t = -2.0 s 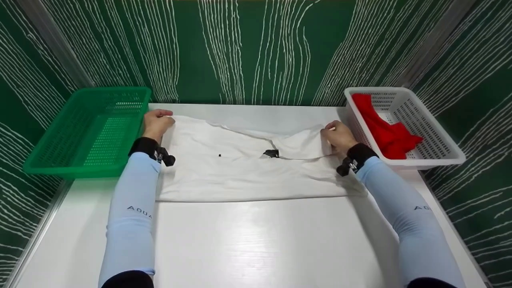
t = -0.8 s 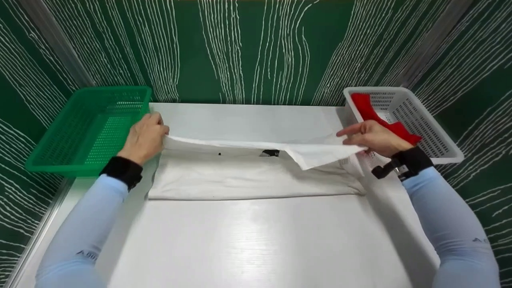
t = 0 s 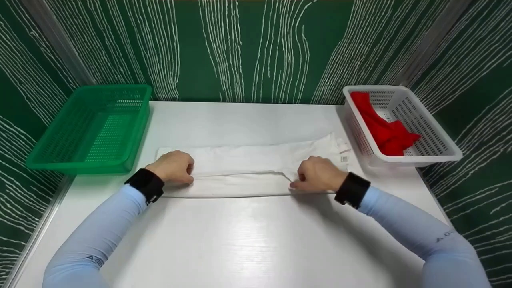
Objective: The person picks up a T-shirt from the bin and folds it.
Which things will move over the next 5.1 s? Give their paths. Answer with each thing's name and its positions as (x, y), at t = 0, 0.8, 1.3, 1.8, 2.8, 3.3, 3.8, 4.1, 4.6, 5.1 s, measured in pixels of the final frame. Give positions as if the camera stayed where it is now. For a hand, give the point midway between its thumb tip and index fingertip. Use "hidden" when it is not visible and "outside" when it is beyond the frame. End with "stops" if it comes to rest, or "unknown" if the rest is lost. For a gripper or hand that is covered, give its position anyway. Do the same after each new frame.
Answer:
white T-shirt: (254, 170) (253, 169) (253, 169) (252, 170) (249, 168) (248, 166) (247, 167) (244, 167) (246, 169) (256, 173)
left hand: (198, 177) (205, 168) (224, 159) (277, 160) (231, 151) unknown
right hand: (312, 183) (313, 170) (316, 161) (286, 157) (335, 131) (336, 130) (327, 140) (299, 165) (297, 143) (282, 139)

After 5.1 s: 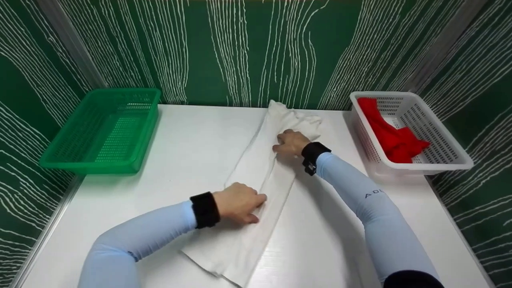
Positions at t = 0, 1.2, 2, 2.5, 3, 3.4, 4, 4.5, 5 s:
white T-shirt: (261, 178) (269, 188) (269, 186) (269, 186) (268, 168) (268, 161) (269, 152) stops
left hand: (266, 210) (276, 229) (256, 240) (258, 247) (265, 207) (257, 178) (256, 148) (277, 164) (275, 172)
right hand: (287, 144) (271, 175) (304, 229) (307, 250) (293, 211) (294, 180) (293, 144) (281, 158) (280, 167)

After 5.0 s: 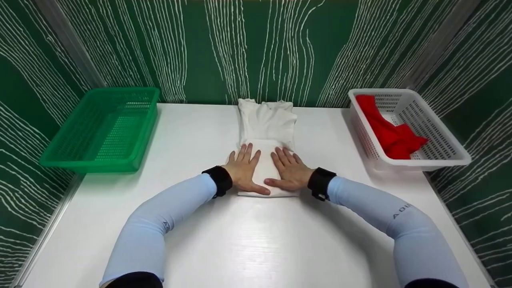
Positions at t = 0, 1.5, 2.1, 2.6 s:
white T-shirt: (266, 148) (268, 153) (267, 166) hidden
left hand: (274, 169) (257, 195) (256, 194) unknown
right hand: (279, 165) (300, 194) (309, 189) unknown

